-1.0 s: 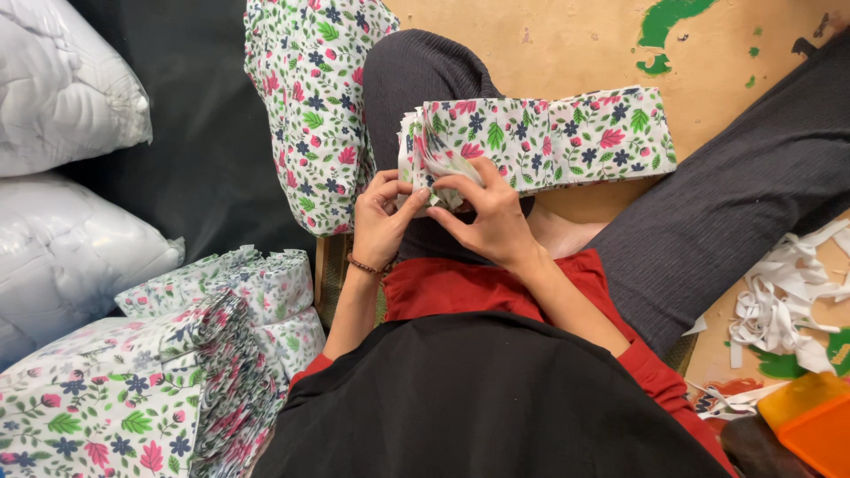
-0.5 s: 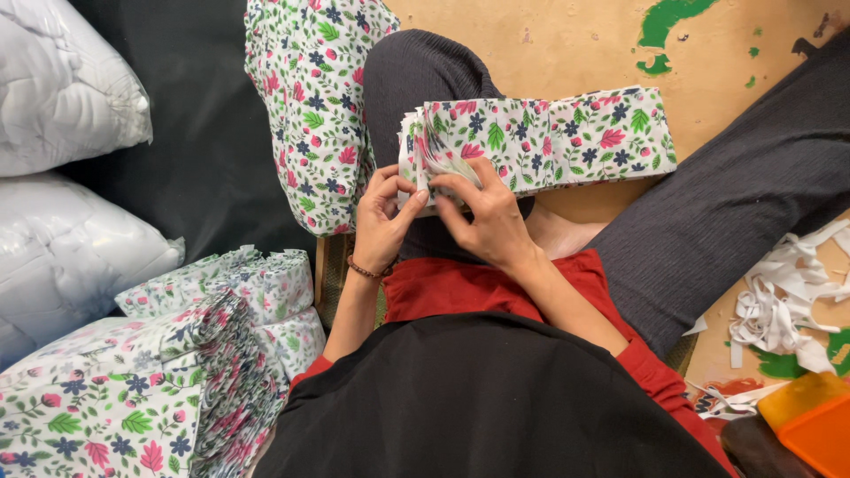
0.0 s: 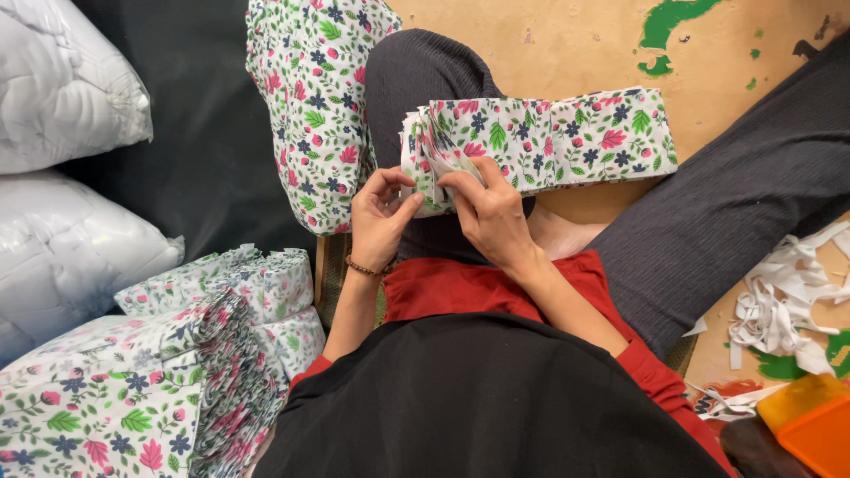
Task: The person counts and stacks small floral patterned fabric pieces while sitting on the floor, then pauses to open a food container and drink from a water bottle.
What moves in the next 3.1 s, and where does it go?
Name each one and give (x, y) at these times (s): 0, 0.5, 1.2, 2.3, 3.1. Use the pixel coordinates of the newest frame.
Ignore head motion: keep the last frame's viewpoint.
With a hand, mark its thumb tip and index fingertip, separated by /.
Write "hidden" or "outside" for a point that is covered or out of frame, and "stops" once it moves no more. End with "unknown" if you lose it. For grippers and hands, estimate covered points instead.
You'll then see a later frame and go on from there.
right hand: (455, 191)/(443, 191) (457, 187)/(451, 186) (442, 199)/(445, 193) (440, 214)/(445, 199) (445, 204)/(449, 202)

